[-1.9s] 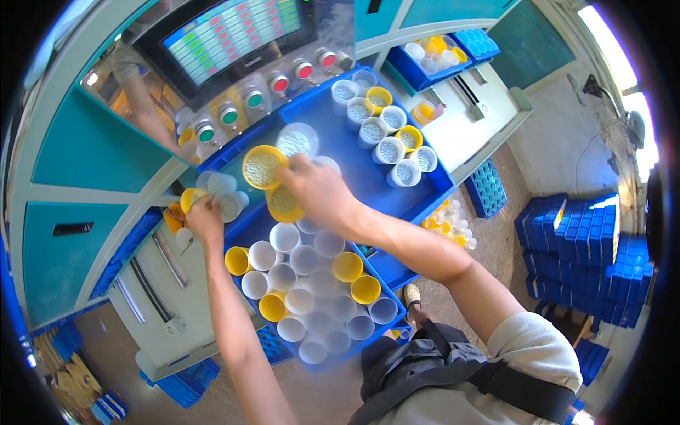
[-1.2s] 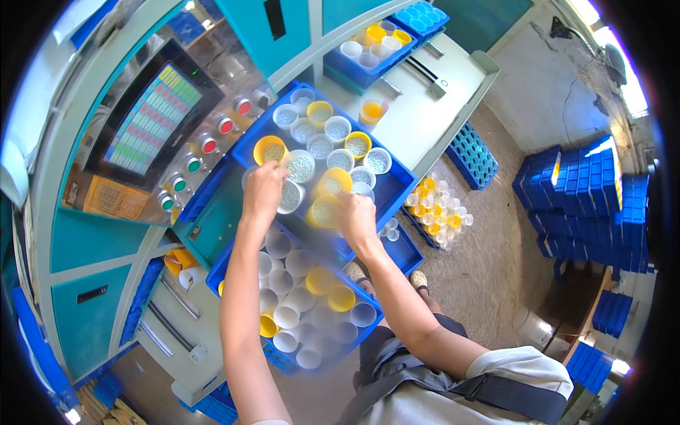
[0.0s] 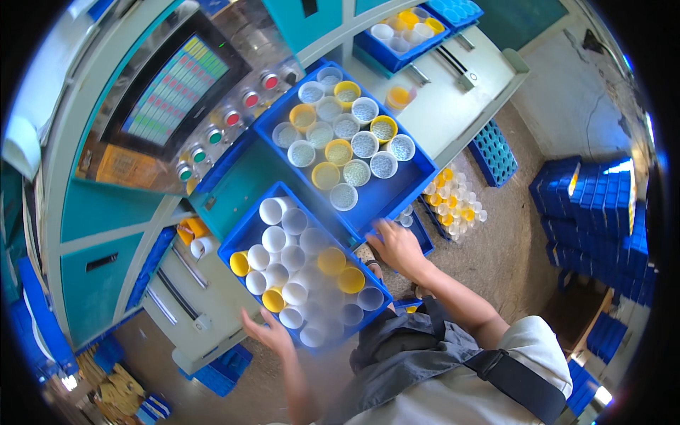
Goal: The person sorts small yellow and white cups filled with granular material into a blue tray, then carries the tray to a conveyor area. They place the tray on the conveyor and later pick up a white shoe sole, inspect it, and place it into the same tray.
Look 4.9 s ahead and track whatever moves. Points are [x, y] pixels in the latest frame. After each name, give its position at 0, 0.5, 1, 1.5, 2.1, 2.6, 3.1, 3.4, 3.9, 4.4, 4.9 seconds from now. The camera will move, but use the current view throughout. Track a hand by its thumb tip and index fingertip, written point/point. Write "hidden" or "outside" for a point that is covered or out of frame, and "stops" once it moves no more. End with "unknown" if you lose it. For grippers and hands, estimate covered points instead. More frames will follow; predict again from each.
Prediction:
blue tray of filled cups: [345, 151] [345, 151] [344, 147] [366, 171] [387, 197] [396, 219] [462, 284] [504, 328] [500, 391] outside outside
blue tray of empty cups: [304, 271] [272, 233] [263, 222] [267, 226] [267, 226] [267, 226] [267, 226] hidden hidden hidden hidden
left hand: [264, 309]/[246, 308] [276, 309]/[271, 310] [277, 295]/[256, 300] [384, 222]/[394, 203] [391, 221]/[384, 206] [343, 163]/[325, 157] [438, 246]/[431, 233] [522, 292]/[521, 282] [540, 368]/[541, 364] [484, 422]/[485, 420] outside
right hand: [372, 244]/[374, 226] [354, 265]/[358, 256] [402, 185]/[396, 192] [418, 218]/[413, 220] [433, 245]/[425, 247] [455, 262]/[448, 266] [504, 334]/[497, 336] [516, 374]/[508, 375] outside outside outside

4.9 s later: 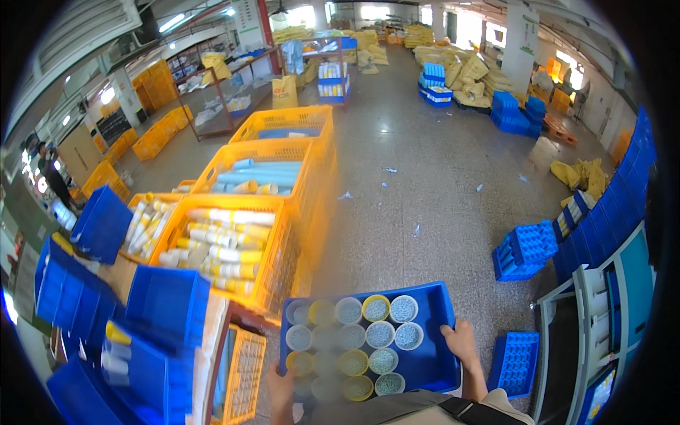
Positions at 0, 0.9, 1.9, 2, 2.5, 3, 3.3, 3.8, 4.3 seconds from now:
blue tray of filled cups: [370, 345] [381, 124] [321, 79] [310, 80] [261, 89] [212, 107] [184, 118] [149, 141] [124, 156]
left hand: [295, 367]/[288, 363] [340, 134]/[335, 136] [306, 86]/[304, 90] [297, 86]/[295, 91] [250, 103]/[251, 108] [209, 121]/[210, 124] [179, 129]/[180, 131] [145, 155]/[146, 156] [120, 171]/[121, 172]
right hand: [446, 327]/[450, 327] [418, 116]/[421, 121] [336, 70]/[338, 71] [324, 71]/[326, 72] [270, 77]/[271, 78] [215, 94]/[218, 95] [189, 106]/[191, 107] [153, 129]/[155, 129] [129, 144]/[131, 144]

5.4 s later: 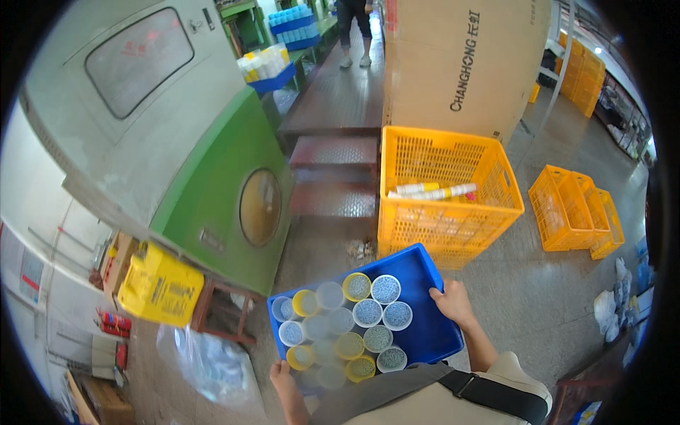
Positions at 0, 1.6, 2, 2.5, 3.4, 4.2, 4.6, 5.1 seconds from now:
blue tray of filled cups: [364, 319] [316, 76] [329, 53] [330, 27] [348, 4] [354, 3] [352, 5] [347, 3]
left hand: [283, 362]/[287, 361] [275, 85]/[276, 90] [288, 61]/[288, 65] [291, 36]/[291, 40] [317, 10]/[317, 13] stops
right hand: [433, 292]/[437, 290] [355, 68]/[358, 71] [367, 46]/[369, 49] [366, 19]/[368, 22] outside/[380, 0] outside/[384, 0] outside/[382, 2] outside

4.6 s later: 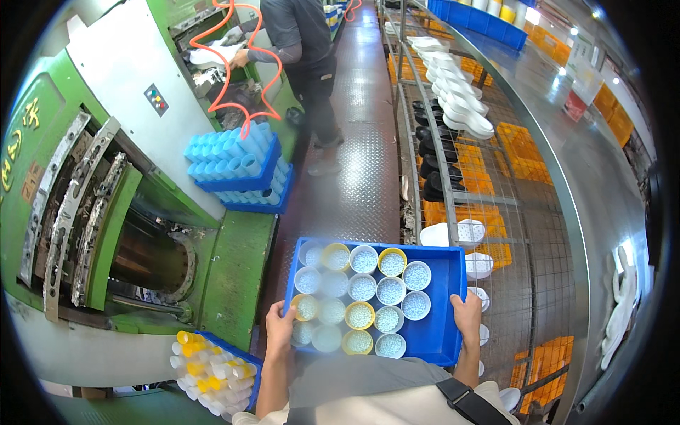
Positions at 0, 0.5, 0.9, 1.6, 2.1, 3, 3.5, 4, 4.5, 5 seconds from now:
blue tray of filled cups: [375, 301] [362, 252] [361, 225] [394, 247] [401, 256] [389, 209] [390, 196] [401, 197] [454, 212] [479, 220]
left hand: [294, 307]/[288, 302] [287, 255]/[283, 253] [290, 218]/[287, 217] [317, 234]/[314, 233] [323, 244]/[319, 240] [322, 192]/[319, 192] [325, 182]/[321, 182] [337, 180]/[333, 179] [407, 173]/[403, 173] [438, 191]/[434, 187]
right hand: [456, 297]/[456, 295] [440, 249]/[441, 252] [437, 230]/[438, 233] [467, 257]/[468, 260] [475, 265]/[476, 268] [458, 223]/[458, 228] [456, 209]/[455, 212] [469, 209]/[468, 214] [505, 249]/[503, 253] [523, 248]/[523, 252]

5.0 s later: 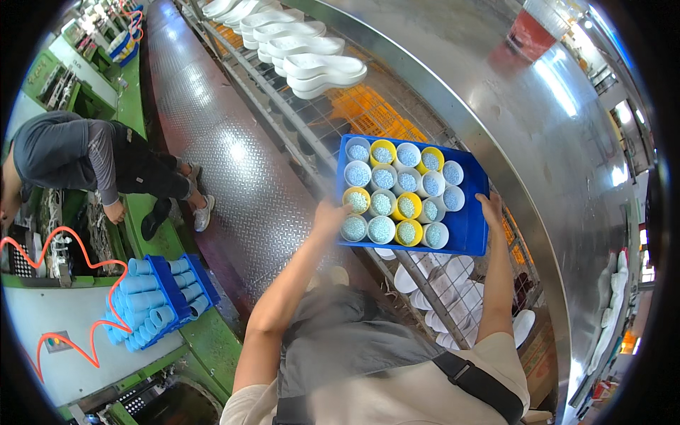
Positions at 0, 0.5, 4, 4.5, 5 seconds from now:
left hand: [350, 206]/[341, 198] [300, 262]/[294, 257] unknown
right hand: [478, 196]/[477, 194] [486, 214]/[495, 210] outside outside [577, 414]/[579, 413]

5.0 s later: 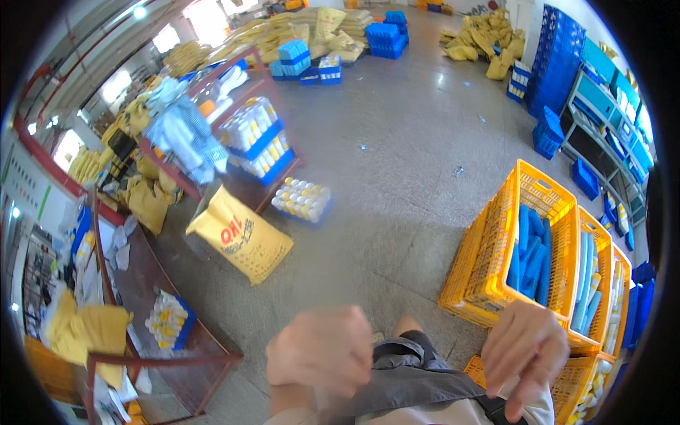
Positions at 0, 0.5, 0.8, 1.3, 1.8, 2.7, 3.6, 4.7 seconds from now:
left hand: [355, 398]/[370, 376] [340, 143]/[338, 145] [323, 116]/[319, 119] [311, 60]/[308, 60] [247, 52]/[244, 51] [184, 90]/[186, 96] [191, 93]/[190, 97] [183, 85]/[181, 89]
right hand: [499, 413]/[486, 411] [371, 67]/[364, 67] [350, 99]/[350, 98] [368, 98]/[371, 101] [277, 57]/[276, 58] [179, 77]/[174, 74] [181, 78]/[178, 76] [169, 87]/[166, 93]

